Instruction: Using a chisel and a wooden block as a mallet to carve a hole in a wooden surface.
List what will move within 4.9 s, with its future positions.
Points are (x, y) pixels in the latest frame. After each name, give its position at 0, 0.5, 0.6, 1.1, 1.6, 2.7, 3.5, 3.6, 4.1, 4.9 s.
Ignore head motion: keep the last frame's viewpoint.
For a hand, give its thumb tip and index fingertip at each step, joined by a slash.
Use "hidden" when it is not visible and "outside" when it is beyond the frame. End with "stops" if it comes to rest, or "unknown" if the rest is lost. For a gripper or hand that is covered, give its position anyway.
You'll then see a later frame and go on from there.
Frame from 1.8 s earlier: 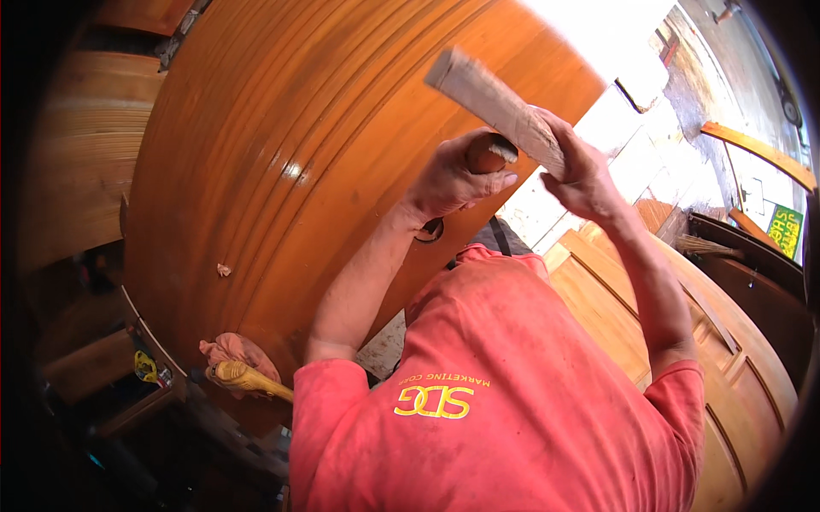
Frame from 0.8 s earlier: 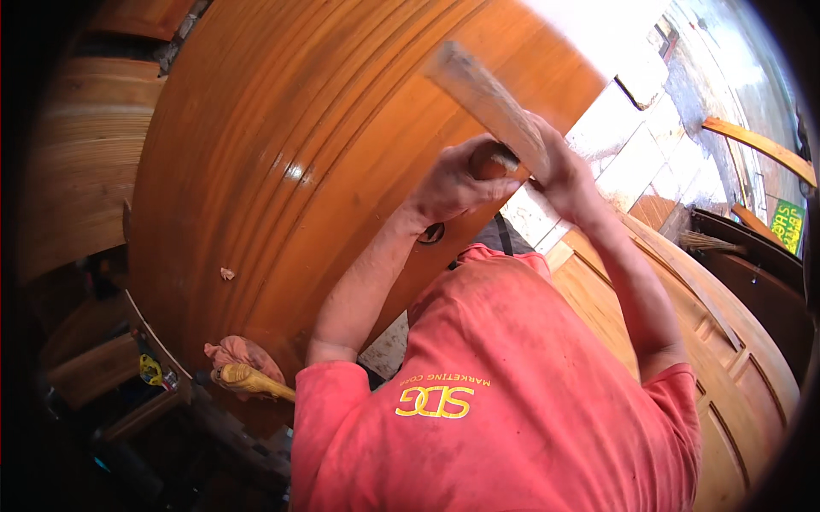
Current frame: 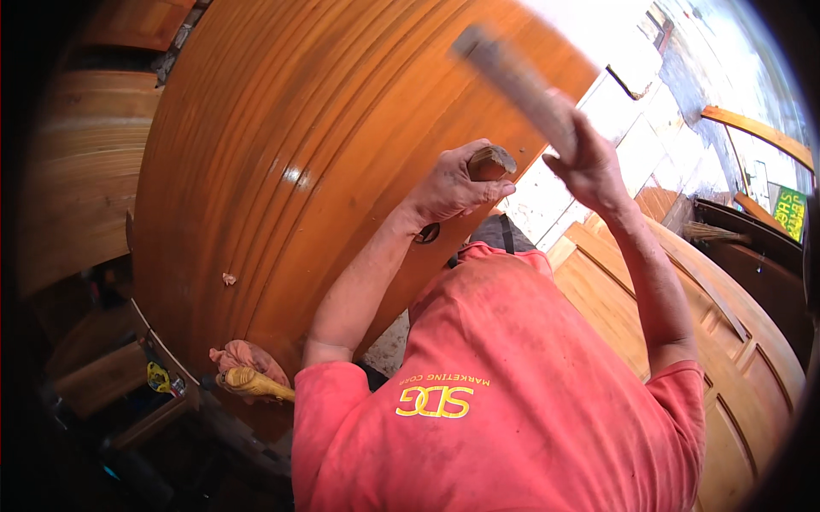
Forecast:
wooden-handled chisel: (478, 168) (460, 158) (479, 163) (481, 174) (490, 180) (483, 200) (464, 172) (470, 176) (349, 167) (344, 253)
long wooden block: (519, 87) (588, 84) (584, 89) (718, 149) (530, 142) (560, 183) (485, 126) (549, 82) (535, 50) (267, 102)
left hand: (514, 186)/(509, 169) (500, 181)/(489, 158) (521, 189)/(512, 168) (516, 199)/(507, 177) (520, 207)/(518, 189) (504, 231)/(505, 208) (496, 180)/(487, 165) (502, 193)/(496, 173) (350, 122)/(348, 124) (304, 235)/(314, 241)
right hand: (549, 148)/(550, 97) (571, 160)/(599, 107) (571, 164)/(598, 108) (648, 162)/(674, 134) (539, 210)/(560, 157) (547, 226)/(587, 197) (542, 179)/(528, 122) (552, 157)/(567, 99) (539, 134)/(553, 66) (295, 134)/(230, 94)

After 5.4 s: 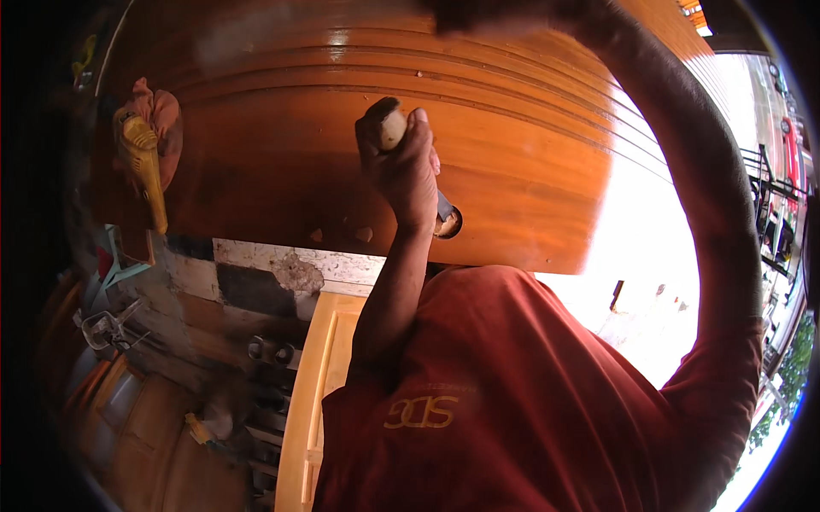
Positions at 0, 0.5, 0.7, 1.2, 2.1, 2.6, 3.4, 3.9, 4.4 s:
wooden-handled chisel: (404, 151) (401, 148) (413, 146) (399, 166) (457, 135) (453, 137) (453, 133) (413, 143) (452, 131)
long wooden block: (384, 10) (382, 28) (382, 35) (323, 12) (446, 65) (492, 12) (565, 13) (548, 32) (457, 38)
left hand: (419, 112)/(397, 103) (415, 113)/(394, 104) (430, 110)/(410, 102) (413, 136)/(390, 128) (486, 116)/(475, 107) (486, 123)/(476, 107) (484, 119)/(472, 111) (433, 111)/(420, 106) (481, 117)/(475, 106)
right hand: (454, 13)/outside (452, 58)/(404, 23) (460, 33)/(404, 4) (427, 55)/outside (542, 88)/(522, 63) (539, 63)/(525, 17) (547, 51)/outside (555, 84)/(567, 12) (529, 70)/(496, 19)

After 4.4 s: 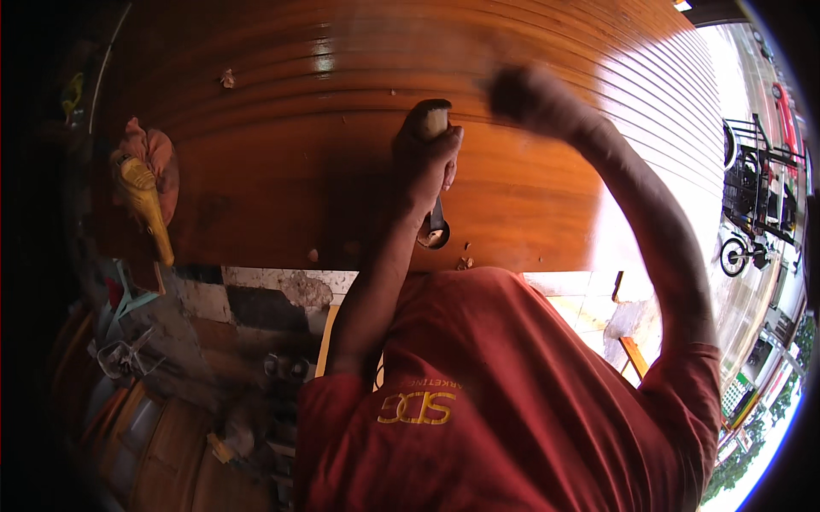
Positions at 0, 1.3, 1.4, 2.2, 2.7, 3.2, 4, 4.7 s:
wooden-handled chisel: (434, 143) (401, 162) (401, 160) (439, 148) (435, 150) (387, 178) (461, 160) (451, 153)
long wooden block: (429, 51) (499, 32) (498, 35) outside (422, 78) (535, 34) (550, 72) (586, 32)
left hand: (462, 128)/(455, 117) (423, 143)/(412, 134) (416, 132)/(403, 120) (462, 131)/(453, 132) (457, 138)/(448, 115) (417, 187)/(399, 174) (491, 167)/(478, 156) (477, 146)/(465, 144)
right hand: (505, 75)/(465, 28) (517, 89)/(511, 20) (519, 97)/(528, 28) (513, 18)/outside (496, 70)/(439, 41) (532, 87)/(539, 17) (546, 103)/(546, 53) (531, 71)/(536, 34)

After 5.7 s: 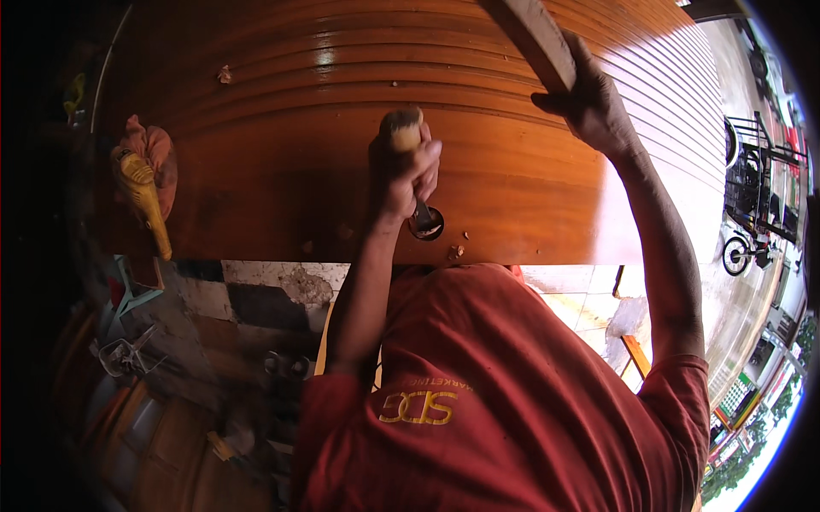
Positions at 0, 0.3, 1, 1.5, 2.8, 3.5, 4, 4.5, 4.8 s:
wooden-handled chisel: (410, 154) (419, 144) (431, 146) (366, 167) (383, 220) (417, 252) (431, 251) (506, 232) (417, 252)
long wooden block: (534, 38) (553, 27) (427, 44) (560, 49) (623, 88) (420, 183) (457, 261) (630, 95) (680, 130)
left hand: (443, 147)/(430, 139) (439, 124)/(433, 113) (453, 133)/(448, 121) (367, 165)/(378, 143) (415, 193)/(394, 190) (461, 236)/(439, 230) (439, 224)/(440, 205) (540, 240)/(541, 232) (446, 233)/(436, 213)
right hand: (531, 93)/(537, 33) (533, 59)/outside (508, 73)/(481, 26) (539, 109)/(555, 42) (586, 142)/(616, 82) (530, 192)/(492, 119) (554, 187)/(499, 205) (614, 170)/(646, 115) (635, 195)/(659, 154)

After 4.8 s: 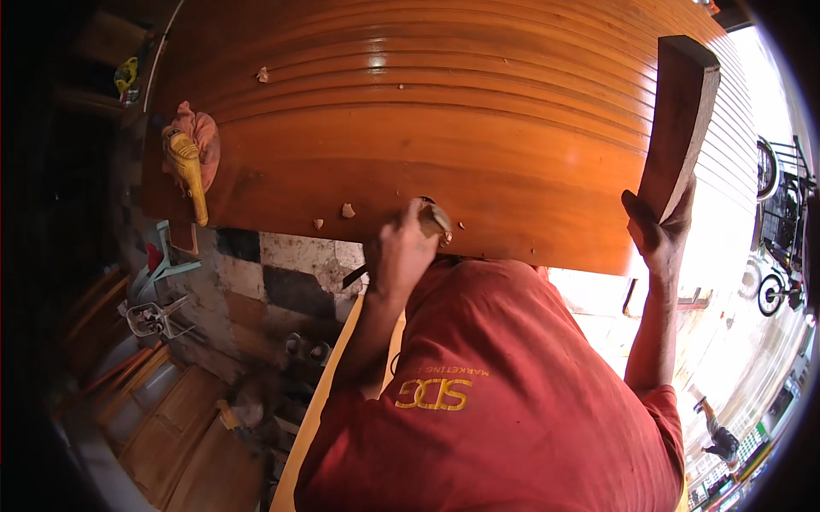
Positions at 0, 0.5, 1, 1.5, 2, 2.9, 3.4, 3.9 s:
wooden-handled chisel: (410, 238) (307, 215) (492, 218) (481, 190) (480, 168) (470, 165) (467, 161) (475, 159)
long wooden block: (679, 125) (629, 128) (651, 133) (699, 110) (633, 87) (625, 58) (524, 97) (578, 56)
left hand: (440, 224)/(429, 204) (324, 204)/(308, 211) (532, 212)/(529, 182) (528, 176)/(510, 158) (513, 150)/(496, 134) (501, 138)/(482, 138) (494, 131)/(476, 129) (498, 137)/(480, 127)
right hand: (630, 197)/(658, 154) (598, 204)/(628, 150) (612, 200)/(639, 152) (649, 159)/(654, 122) (582, 132)/(607, 100) (585, 113)/(606, 78) (554, 151)/(561, 98) (568, 120)/(584, 84)

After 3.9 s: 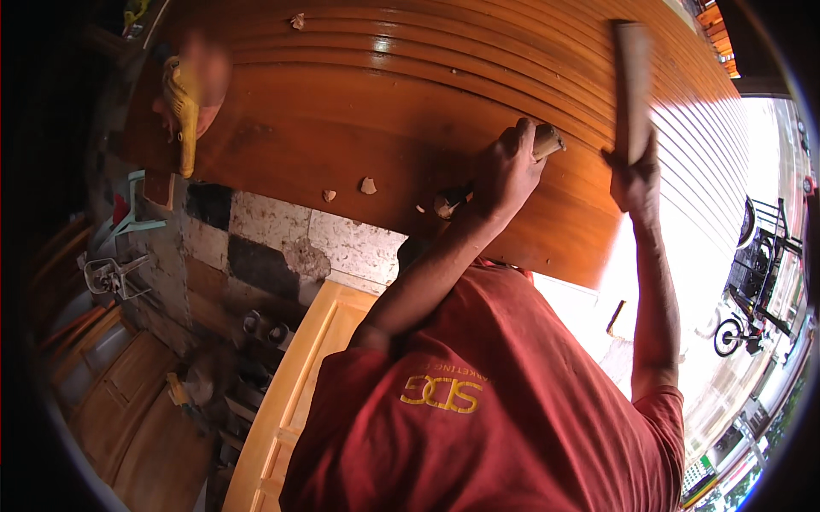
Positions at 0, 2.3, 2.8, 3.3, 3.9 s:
wooden-handled chisel: (515, 160) (523, 180) (523, 169) (516, 165) (530, 220)
long wooden block: (632, 92) (676, 144) (567, 128) (627, 98) (659, 176)
left hand: (541, 144)/(530, 131) (537, 173)/(536, 160) (533, 163)/(531, 147) (527, 157)/(521, 141) (559, 226)/(574, 205)
right hand: (608, 146)/(629, 118) (630, 173)/(654, 158) (565, 186)/(587, 147) (602, 149)/(617, 125) (616, 218)/(649, 186)

